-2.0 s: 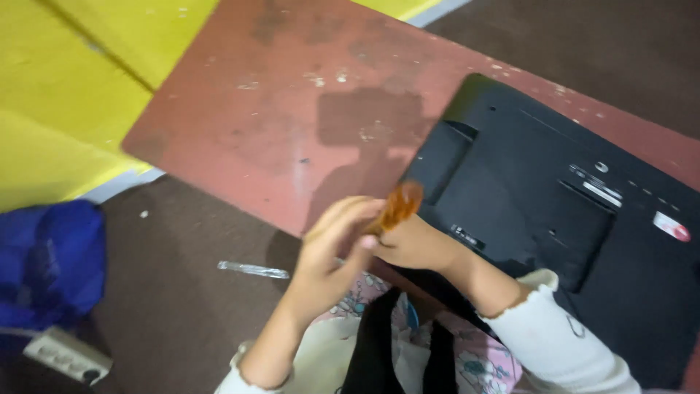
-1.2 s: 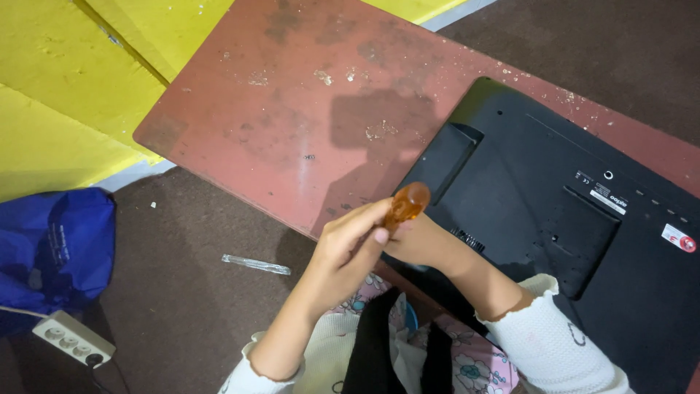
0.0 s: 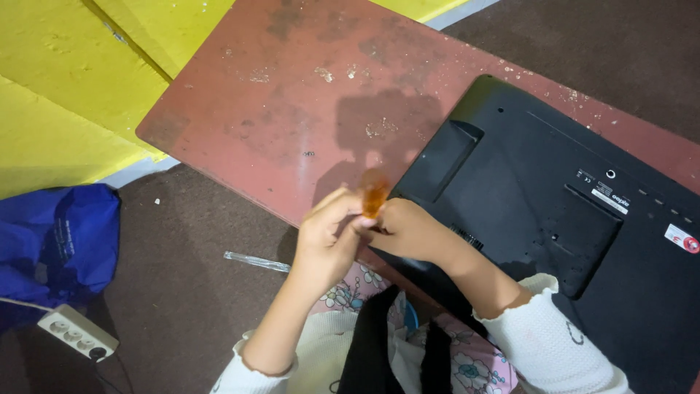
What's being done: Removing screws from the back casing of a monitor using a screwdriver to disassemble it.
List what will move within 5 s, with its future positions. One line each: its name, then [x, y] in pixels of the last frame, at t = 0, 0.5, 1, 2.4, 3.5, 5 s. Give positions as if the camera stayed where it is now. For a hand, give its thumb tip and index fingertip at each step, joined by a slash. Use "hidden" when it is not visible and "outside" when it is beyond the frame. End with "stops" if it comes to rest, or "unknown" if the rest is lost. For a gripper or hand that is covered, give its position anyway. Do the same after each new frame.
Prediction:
amber-handled screwdriver: [373, 201] [386, 211] [381, 217] [394, 216] [388, 210] [390, 212]
left hand: [378, 214]/[379, 209] [388, 222]/[377, 219] [402, 219]/[375, 217] [389, 230]/[386, 219] [379, 225]/[382, 219] [382, 227]/[375, 220]
right hand: [361, 230]/[388, 234] [368, 230]/[377, 243] [379, 229]/[370, 241] [376, 229]/[381, 231] [384, 227]/[371, 228] [384, 228]/[374, 223]

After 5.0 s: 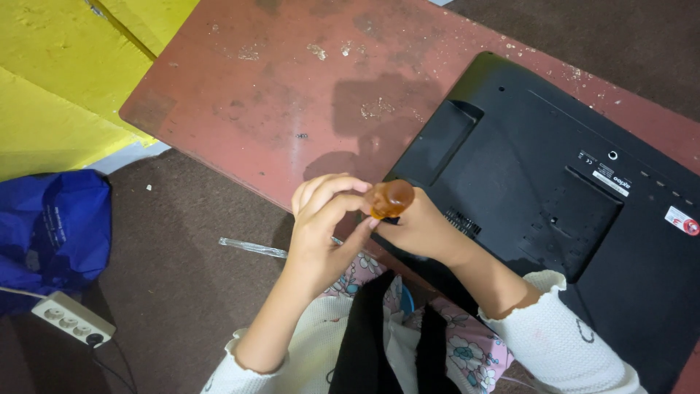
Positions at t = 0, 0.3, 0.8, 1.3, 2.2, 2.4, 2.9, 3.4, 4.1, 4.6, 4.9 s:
amber-handled screwdriver: [387, 201] [369, 193] [372, 211] [432, 147] [522, 131] [524, 137] [520, 147] [518, 150] [624, 100] [542, 140] [595, 118]
small black screw: hidden hidden hidden hidden hidden [298, 143] [311, 145] [312, 148] [309, 133] stops
left hand: [379, 217]/[372, 210] [377, 215]/[371, 204] [384, 225]/[367, 212] [349, 206]/[358, 191] [292, 139]/[294, 132] [292, 136]/[297, 124] [297, 147]/[305, 128] [295, 139]/[301, 117] [325, 158]/[332, 145] [426, 238]/[430, 222] [428, 203]/[426, 171]
right hand: [379, 218]/[370, 213] [376, 211]/[381, 223] [360, 223]/[366, 223] [373, 202]/[368, 200] [413, 178]/[415, 173] [415, 184]/[417, 179] [417, 197]/[420, 189] [416, 198]/[418, 189] [539, 105]/[553, 101] [445, 152]/[441, 156] [476, 127]/[476, 125]

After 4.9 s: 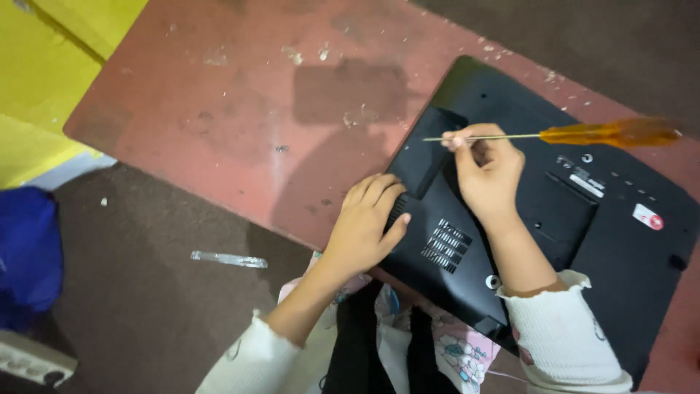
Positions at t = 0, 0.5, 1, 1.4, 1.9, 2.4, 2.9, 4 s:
amber-handled screwdriver: [571, 135] [479, 151] [464, 169] [454, 177] [439, 204] [426, 208] [402, 189] [394, 173]
black Axioo monitor: [536, 219] [528, 235] [531, 232] [524, 239] stops
left hand: [409, 218]/[406, 185] [401, 287]/[394, 251] [401, 285]/[395, 250] [397, 280]/[391, 243] [437, 209]/[450, 180] [421, 204]/[426, 194] [403, 201]/[399, 182] [399, 193]/[387, 190]
right hand: [455, 139]/[455, 138] [412, 190]/[408, 185] [404, 196]/[399, 194] [407, 201]/[395, 199] [399, 214]/[390, 200] [399, 214]/[390, 201] [384, 210]/[386, 205] [376, 212]/[391, 210]

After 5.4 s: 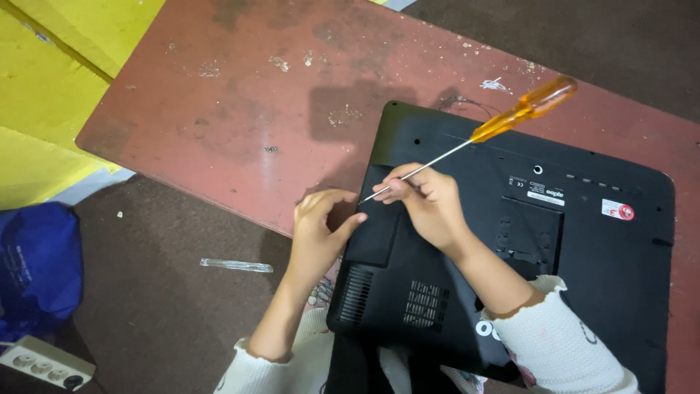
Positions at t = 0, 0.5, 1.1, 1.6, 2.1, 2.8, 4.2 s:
amber-handled screwdriver: [494, 127] [518, 130] [510, 141] [506, 148] [507, 150] [508, 153] [540, 179]
left hand: [365, 218]/[354, 201] [279, 173]/[280, 173] [259, 156]/[256, 152] [264, 158]/[257, 138] [261, 158]/[260, 145] [260, 157]/[257, 144] outside
right hand: [393, 181]/[388, 182] [418, 174]/[411, 174] [421, 195]/[416, 189] [420, 201]/[414, 195] [419, 202]/[412, 196] [417, 204]/[411, 198] [460, 153]/[442, 149]

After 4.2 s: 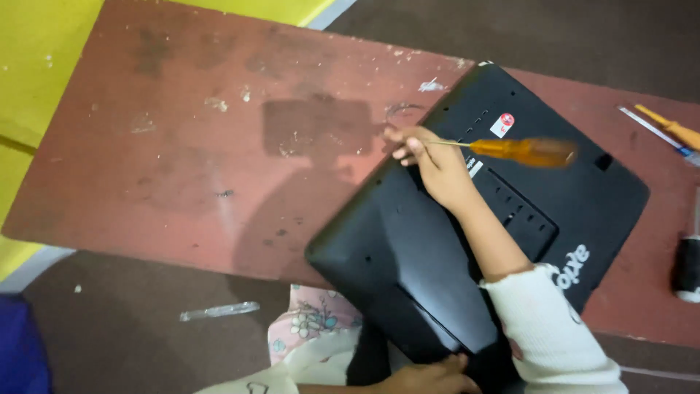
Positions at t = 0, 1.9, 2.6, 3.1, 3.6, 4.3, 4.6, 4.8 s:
amber-handled screwdriver: [494, 149] [476, 150] [436, 182] [407, 156] outside [698, 210] [697, 234] [697, 234]
black Axioo monitor: [487, 224] [506, 232] hidden hidden [482, 219] [490, 233] [477, 229] [473, 223]
left hand: [454, 390]/[468, 380] outside/[498, 393] unknown
right hand: [412, 138]/[394, 136] [425, 147]/[418, 146] [379, 194]/[370, 201] [377, 183]/[369, 197] [592, 152]/[584, 148] [650, 266]/[661, 274] [590, 322]/[588, 316] [573, 331]/[535, 313]

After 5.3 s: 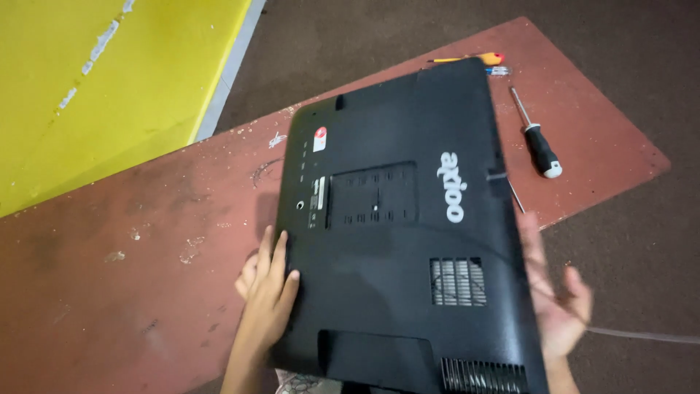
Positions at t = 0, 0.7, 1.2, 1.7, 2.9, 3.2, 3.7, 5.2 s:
black Axioo monitor: [388, 219] [381, 209] [264, 170] [261, 135] [238, 143] [251, 151] [292, 173] [348, 225]
left hand: [296, 276]/[284, 237] [272, 245]/[287, 231] [230, 314]/[150, 296] [161, 261]/[155, 260] [150, 251]/[149, 251] [154, 250]/[153, 251] [175, 250]/[184, 258] [245, 255]/[210, 236]
right hand: [571, 279]/[525, 214] [293, 349]/[281, 353] outside/[41, 198] [22, 118]/[45, 114] [37, 96]/[50, 89] [60, 99]/[67, 89] [135, 124]/[145, 123] [394, 120]/[408, 93]

